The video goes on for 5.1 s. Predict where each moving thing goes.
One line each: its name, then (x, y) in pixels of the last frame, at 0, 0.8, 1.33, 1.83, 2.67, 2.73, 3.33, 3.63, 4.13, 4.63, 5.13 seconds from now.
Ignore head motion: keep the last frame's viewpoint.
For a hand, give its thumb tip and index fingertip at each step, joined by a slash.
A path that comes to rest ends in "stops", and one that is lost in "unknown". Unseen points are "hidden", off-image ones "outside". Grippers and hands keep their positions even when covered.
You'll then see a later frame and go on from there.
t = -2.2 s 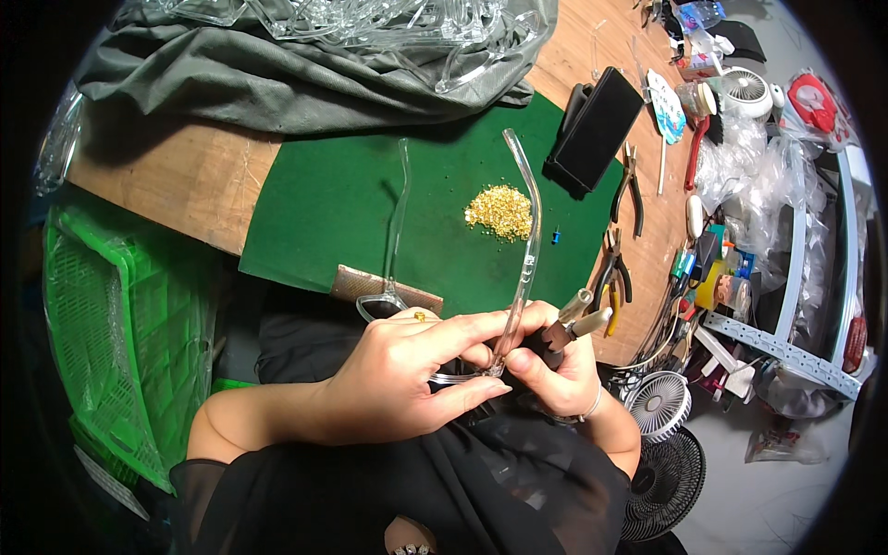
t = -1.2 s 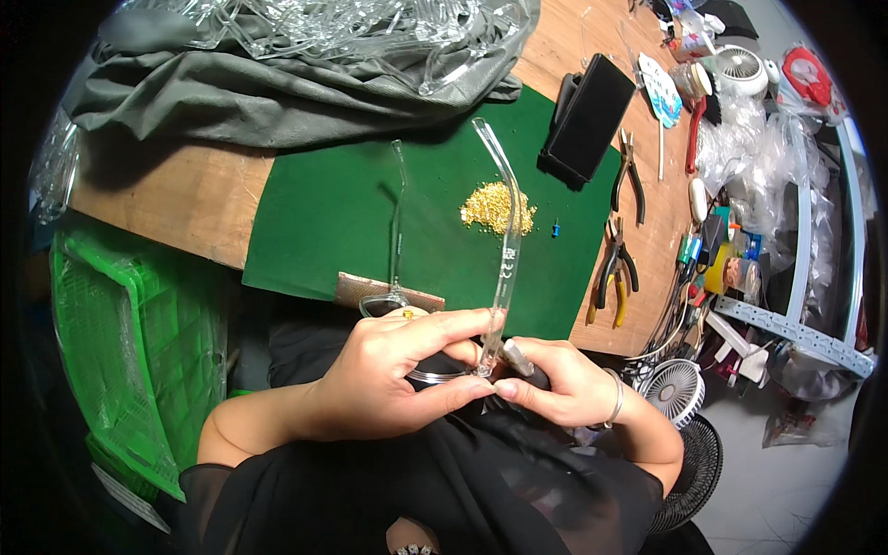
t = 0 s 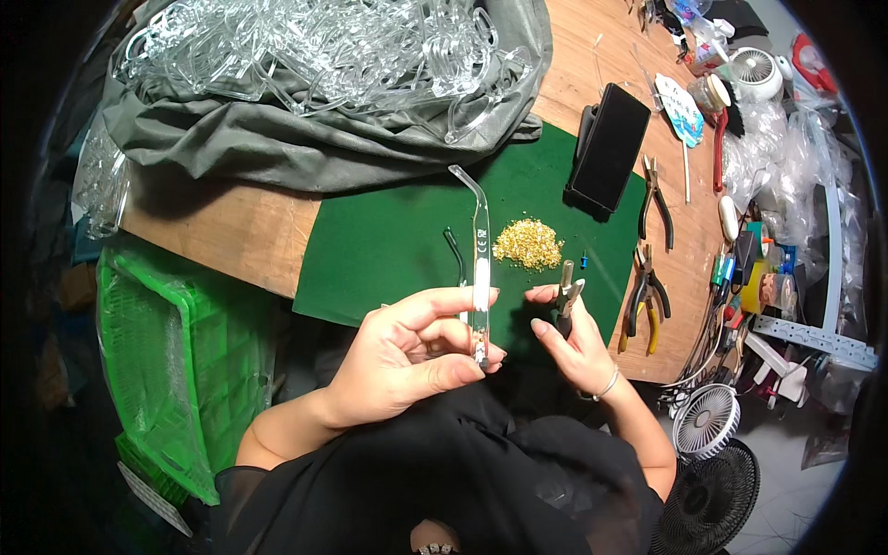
clear plastic eyeglass frame: (476, 316) (463, 332) (356, 301) (351, 288) (344, 301) (342, 297) (400, 319) (374, 279) (296, 263) stops
clear plastic eyeglass frame: hidden hidden hidden hidden hidden hidden hidden hidden hidden outside (472, 231)
black-handled pliers with white padded jaw: (565, 308) (537, 308) (498, 387) (449, 363) (444, 341) (445, 336) (550, 306) (560, 299) (550, 288) (518, 316) (537, 306)
left hand: (476, 371)/(489, 291) (488, 388)/(481, 271) (433, 333)/(436, 281) (433, 322)/(438, 278) (419, 314)/(445, 260) (416, 306)/(443, 254) (429, 311)/(426, 233) (388, 289)/(381, 216) (487, 81)/(484, 33) outside (474, 396)/(480, 285)
right hand: (535, 325)/(538, 296) (511, 312)/(523, 309) (478, 428)/(475, 439) (433, 415)/(420, 437) (417, 362)/(414, 407) (421, 366)/(410, 398) (519, 310)/(527, 304) (525, 308)/(531, 300) (521, 306)/(529, 298) (515, 324)/(522, 311) (546, 320)/(544, 298)

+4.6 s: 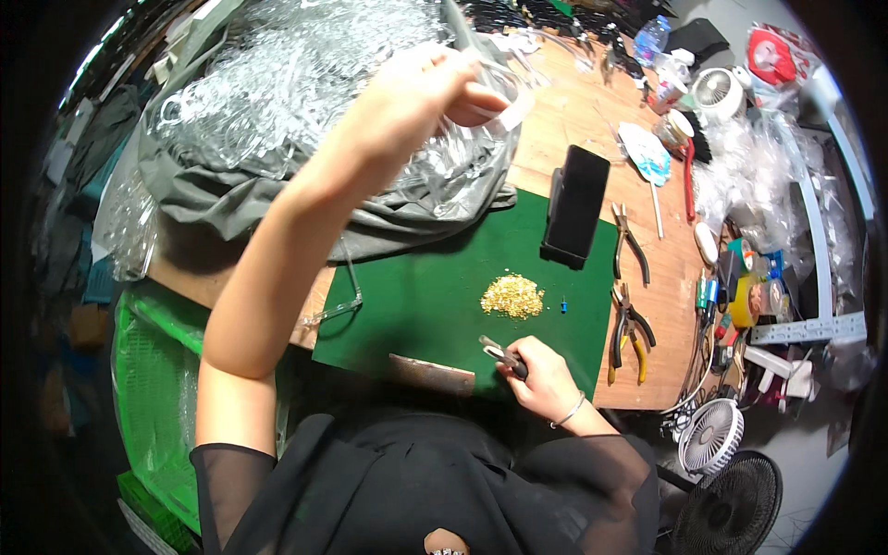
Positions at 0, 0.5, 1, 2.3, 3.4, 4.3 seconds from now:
clear plastic eyeglass frame: (493, 94) (453, 283) (426, 293) (452, 335) (456, 338) (470, 320)
black-handled pliers with white padded jaw: (508, 359) (524, 350) (511, 321) (563, 403) (535, 410) (523, 421)
left hand: (475, 61)/(481, 87) (461, 404)/(462, 322) (445, 378)/(459, 329) (494, 429)/(502, 346) (482, 430)/(498, 361) (503, 438)/(514, 384)
right hand: (506, 367)/(511, 355) (533, 362)/(528, 342) (515, 333)/(518, 320) (494, 398)/(507, 384) (527, 418)/(520, 394) (517, 402)/(522, 385)

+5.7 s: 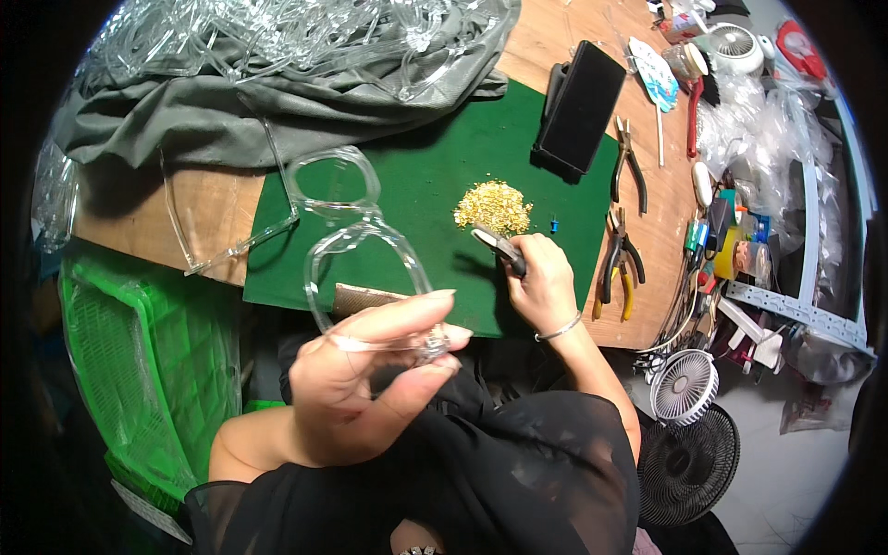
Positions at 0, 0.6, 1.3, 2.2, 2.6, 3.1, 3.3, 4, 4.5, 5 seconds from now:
clear plastic eyeglass frame: (365, 218) (406, 253) (413, 279) (417, 266) (418, 274) stops
black-handled pliers with white padded jaw: (505, 250) (572, 296) (561, 393) (575, 383) (571, 375) (571, 355) (570, 358) (551, 414) (546, 417) (554, 409)
left hand: (436, 370)/(437, 294) (471, 378)/(474, 271) (474, 406)/(485, 297) (468, 402)/(485, 310) (476, 402)/(490, 316) (483, 403)/(492, 310) (481, 404)/(489, 311) (477, 419)/(495, 321) (477, 420)/(492, 316) (466, 413)/(484, 315)
right hand: (510, 262)/(511, 247) (521, 294)/(531, 288) (474, 368)/(490, 353) (494, 372)/(510, 351) (482, 379)/(505, 356) (483, 366)/(507, 351) (483, 372)/(504, 353) (470, 377)/(494, 368) (464, 380)/(491, 369) (479, 381)/(504, 361)

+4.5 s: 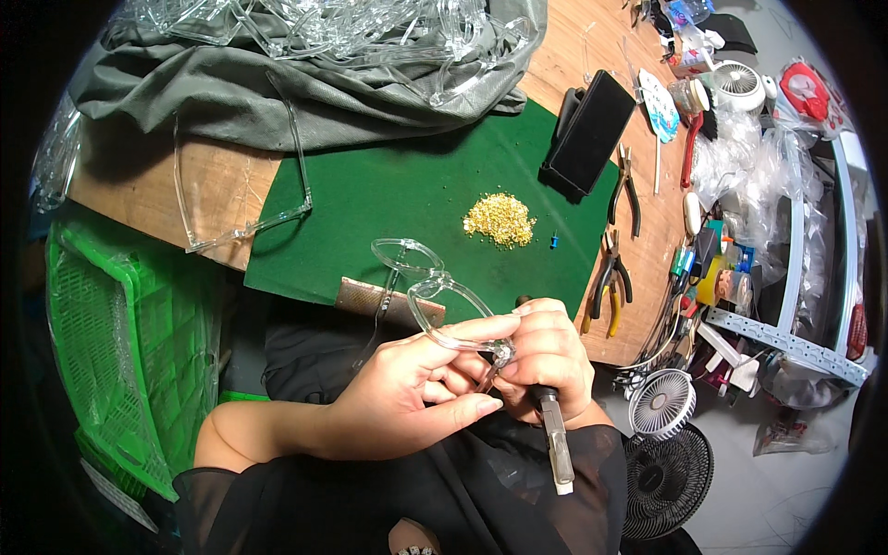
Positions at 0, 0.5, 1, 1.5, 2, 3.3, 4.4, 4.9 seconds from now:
clear plastic eyeglass frame: (438, 279) (442, 276) (445, 272) (473, 261) (476, 262) (457, 224) (489, 218) (481, 229)
black-handled pliers with white padded jaw: (552, 415) (559, 408) (510, 367) (507, 381) (503, 386) (533, 274) (565, 321) (549, 395)
left hand: (484, 418)/(505, 318) (474, 410)/(496, 317) (475, 400)/(496, 322) (488, 427)/(517, 358) (491, 403)/(521, 359) (471, 376)/(489, 329) (476, 352)/(423, 209) (461, 364)/(418, 236)
right hand: (474, 379)/(504, 368) (488, 380)/(515, 361) (501, 377)/(503, 344) (497, 359)/(515, 347) (494, 362)/(510, 353) (520, 287)/(528, 271) (502, 315)/(512, 308) (465, 360)/(492, 349)

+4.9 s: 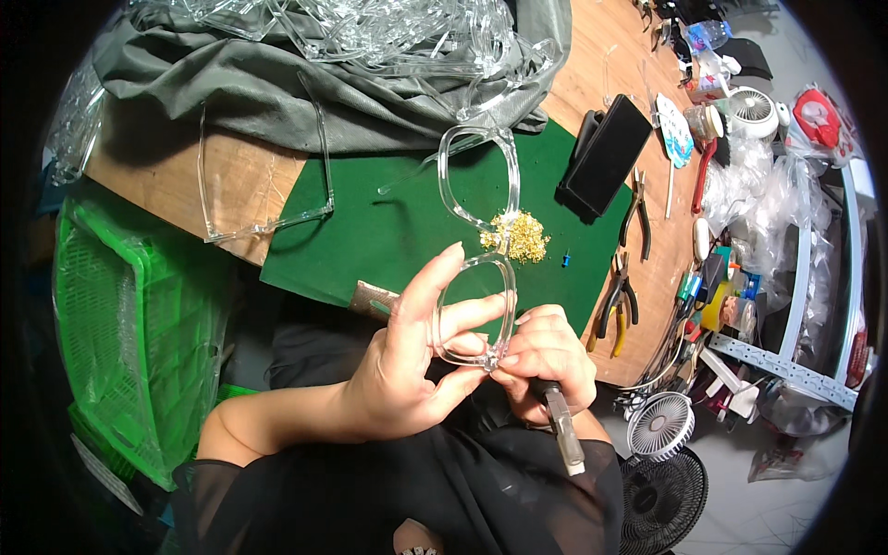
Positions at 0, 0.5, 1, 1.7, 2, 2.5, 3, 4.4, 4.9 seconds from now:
clear plastic eyeglass frame: (502, 243) (519, 255) (516, 258) (521, 279) (543, 313) (555, 354) (533, 294) (499, 210) (524, 244)
black-handled pliers with white padded jaw: (556, 407) (558, 411) (551, 410) (513, 377) (511, 385) (519, 392) (507, 371) (512, 254) (569, 397)
left hand: (472, 372)/(443, 244) (476, 375)/(460, 253) (477, 375)/(455, 249) (505, 429)/(466, 278) (504, 423)/(492, 315) (493, 397)/(522, 364) (505, 404)/(467, 300) (491, 352)/(441, 204) (498, 370)/(471, 246)
right hand: (477, 368)/(504, 359) (478, 379)/(504, 368) (479, 385)/(498, 366) (522, 379)/(516, 340) (526, 372)/(519, 344) (521, 358)/(522, 341) (513, 361)/(509, 326) (510, 268)/(522, 264) (497, 357)/(516, 352)

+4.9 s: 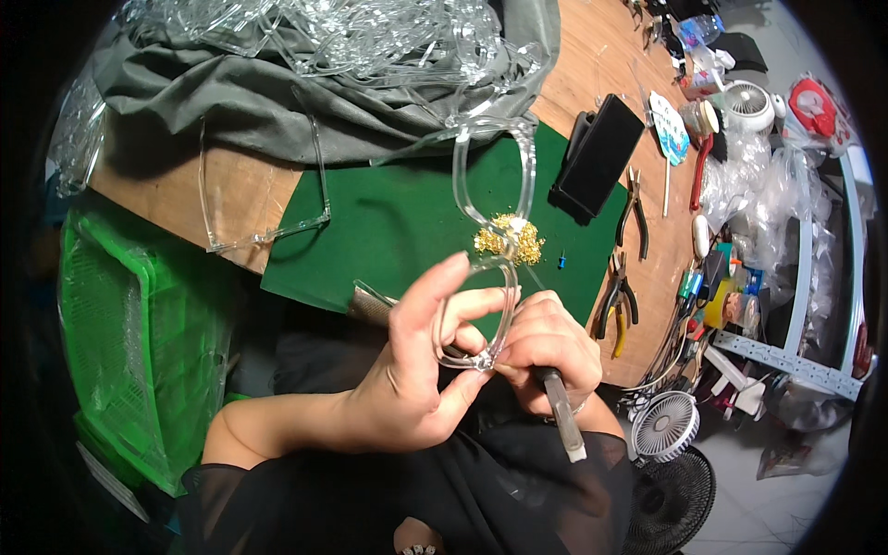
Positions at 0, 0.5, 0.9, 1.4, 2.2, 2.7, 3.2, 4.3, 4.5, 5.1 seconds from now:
clear plastic eyeglass frame: (506, 247) (515, 264) (520, 271) (520, 277) (536, 308) (554, 345) (485, 239) (462, 200) (462, 203) (468, 206)
black-handled pliers with white padded jaw: (558, 397) (561, 406) (557, 403) (534, 377) (511, 376) (520, 379) (531, 334) (498, 297) (504, 295) (521, 291)
left hand: (489, 371)/(452, 250) (483, 380)/(462, 263) (483, 380)/(469, 276) (504, 421)/(455, 276) (498, 403)/(483, 317) (493, 399)/(500, 359) (483, 397)/(418, 226) (465, 359)/(410, 186) (464, 349)/(413, 187) (464, 329)/(414, 187)
right hand: (487, 359)/(503, 353) (477, 384)/(494, 368) (480, 382)/(495, 370) (509, 358)/(523, 339) (512, 370)/(514, 345) (517, 366)/(515, 349) (508, 344)/(511, 314) (499, 311)/(499, 288) (498, 309)/(501, 287) (505, 303)/(510, 285)

